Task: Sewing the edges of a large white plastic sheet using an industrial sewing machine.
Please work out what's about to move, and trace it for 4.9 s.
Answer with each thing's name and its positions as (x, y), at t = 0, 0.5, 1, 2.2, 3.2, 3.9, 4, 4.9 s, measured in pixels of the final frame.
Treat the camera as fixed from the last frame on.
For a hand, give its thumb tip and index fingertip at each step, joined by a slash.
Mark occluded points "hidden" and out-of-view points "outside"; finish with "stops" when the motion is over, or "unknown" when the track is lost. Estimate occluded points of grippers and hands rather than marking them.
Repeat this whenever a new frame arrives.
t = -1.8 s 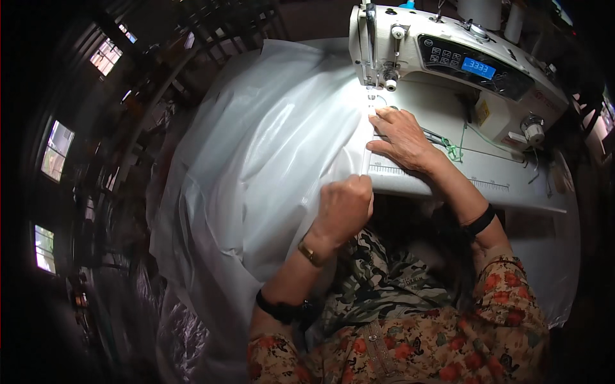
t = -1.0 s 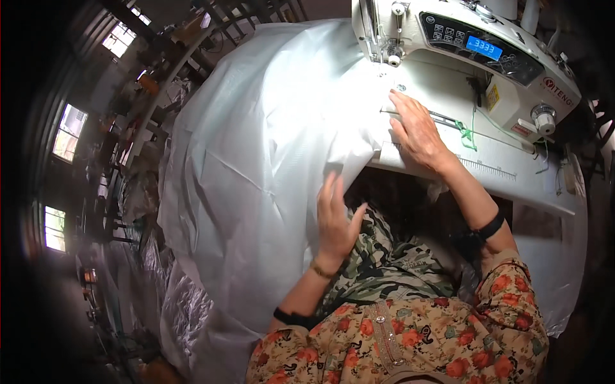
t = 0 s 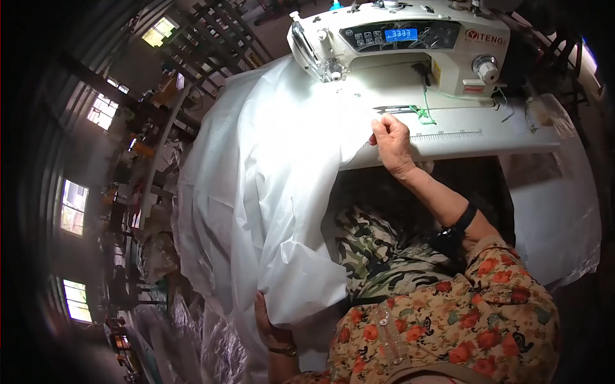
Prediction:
large white plastic sheet: (269, 187) (268, 194) (269, 196) (273, 198) (275, 201) (278, 190) (277, 188) (271, 186)
left hand: (254, 295)/(270, 282) (247, 297)/(263, 278) (262, 273)/(256, 272) (310, 197)/(311, 200) (346, 205)/(345, 206) (345, 196)/(348, 205) (340, 191)/(341, 203) (337, 181)/(344, 186)
right hand: (374, 121)/(373, 132) (313, 222)/(296, 214) (342, 250)/(347, 257) (353, 167)/(350, 158) (357, 214)/(357, 216) (349, 232)/(354, 227) (346, 236)/(350, 229) (347, 204)/(348, 214)

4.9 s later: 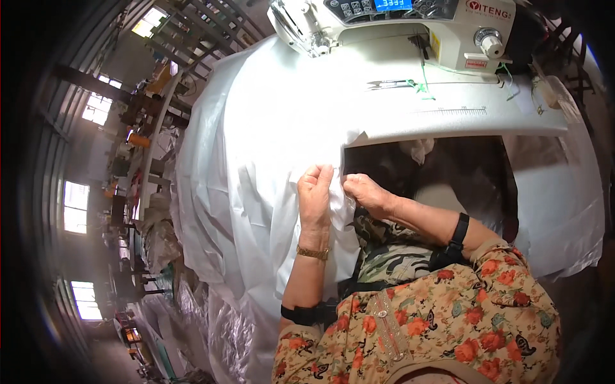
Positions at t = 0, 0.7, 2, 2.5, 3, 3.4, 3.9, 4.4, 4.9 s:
large white plastic sheet: (259, 171) (242, 180) (237, 188) (236, 185) (245, 191) (248, 190) (249, 188) (249, 184) (250, 156)
left hand: (328, 164)/(335, 168) (345, 156)/(337, 132) (321, 116)/(322, 124) (332, 140)/(330, 143) (333, 142)/(334, 148) (341, 146)/(328, 142) (327, 145)/(318, 133) (328, 148)/(325, 135) (338, 147)/(334, 148)
right hand: (340, 187)/(341, 197) (349, 124)/(347, 118) (343, 122)/(345, 107) (343, 192)/(338, 189) (345, 127)/(335, 129) (344, 133)/(337, 132) (333, 130)/(331, 125) (325, 105)/(326, 89) (335, 111)/(337, 94)

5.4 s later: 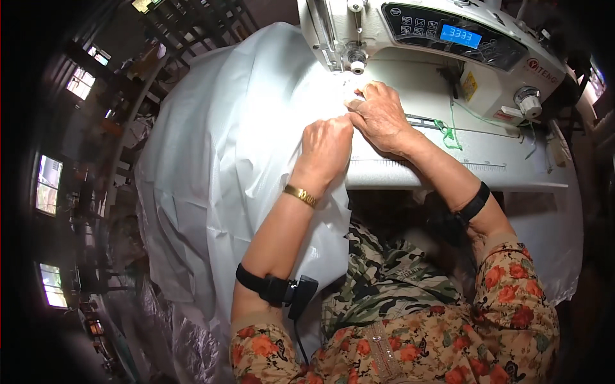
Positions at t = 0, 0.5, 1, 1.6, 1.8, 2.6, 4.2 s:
large white plastic sheet: (235, 163) (236, 174) (234, 175) (236, 173) (242, 169) (223, 187) (261, 221)
left hand: (342, 130)/(339, 135) (342, 146)/(340, 144) (349, 132)/(345, 132) (341, 128)/(340, 124) (327, 125)/(326, 121) (329, 137)/(328, 134) (214, 287)/(214, 286)
right hand: (350, 117)/(349, 105) (355, 108)/(350, 105) (356, 111)/(354, 108) (346, 118)/(345, 112) (333, 118)/(335, 111) (335, 121)/(334, 117) (385, 97)/(380, 95)

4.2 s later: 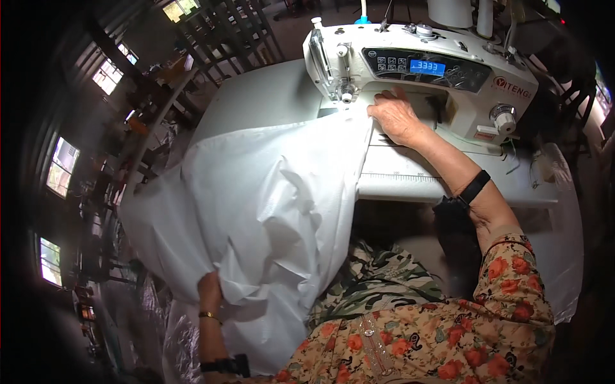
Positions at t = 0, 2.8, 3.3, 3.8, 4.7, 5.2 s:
large white plastic sheet: (264, 221) (201, 257) (268, 231) (266, 249) (269, 242) (271, 238)
left hand: (213, 282)/(213, 282) (64, 297)/(55, 287) (251, 250)/(250, 249) (270, 276)/(266, 268) (284, 265)/(283, 257) (280, 250)/(279, 253)
right hand: (381, 117)/(377, 115) (308, 278)/(310, 275) (348, 276)/(358, 284) (384, 259)/(392, 258) (295, 312)/(295, 301) (321, 257)/(315, 255)

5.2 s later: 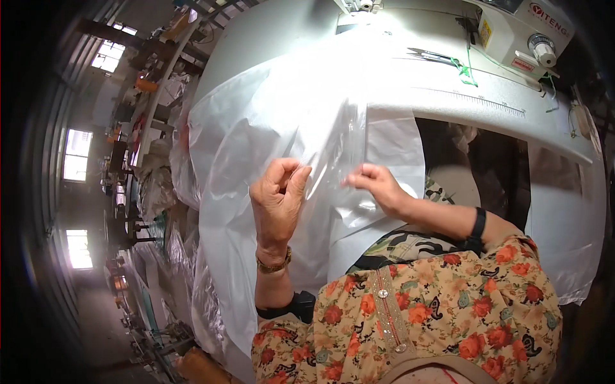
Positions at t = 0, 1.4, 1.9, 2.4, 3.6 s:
large white plastic sheet: (293, 158) (296, 171) (286, 168) (286, 129) (273, 139)
left hand: (302, 168)/(302, 172) (344, 186)/(340, 192) (360, 193)/(359, 192) (333, 179)/(335, 181) (325, 42)/(325, 40)
right hand: (349, 181)/(343, 179) (415, 164)/(420, 157) (360, 243)/(371, 236) (300, 159)/(294, 150) (370, 133)/(369, 127)

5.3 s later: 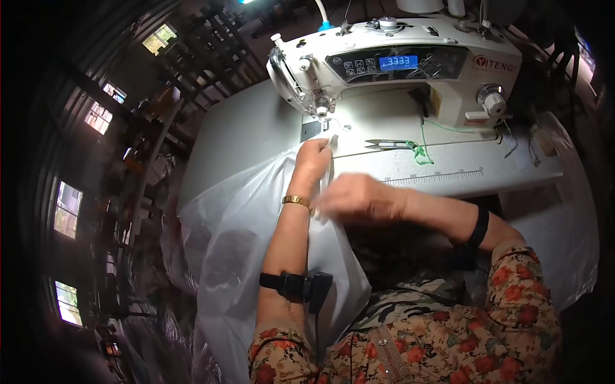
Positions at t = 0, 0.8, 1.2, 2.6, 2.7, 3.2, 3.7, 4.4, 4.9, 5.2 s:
large white plastic sheet: (259, 245) (265, 238) (264, 239) (266, 244) (266, 243) (264, 245) (274, 261) (282, 278) (279, 284) (280, 283)
left hand: (327, 151)/(331, 150) (330, 151)/(333, 155) (335, 150)/(331, 145) (332, 152)/(329, 147) (332, 151)/(329, 148) (325, 147)/(325, 142) (358, 293)/(347, 293) (345, 306)/(341, 303) (353, 316)/(352, 306) (349, 303)/(341, 291)
right hand: (335, 212)/(329, 202) (331, 128)/(333, 127) (330, 130)/(334, 127) (338, 143)/(339, 139) (339, 141)/(340, 138) (340, 157)/(338, 151) (370, 283)/(371, 288) (383, 273)/(389, 273) (370, 300)/(378, 292) (371, 314)/(380, 306)

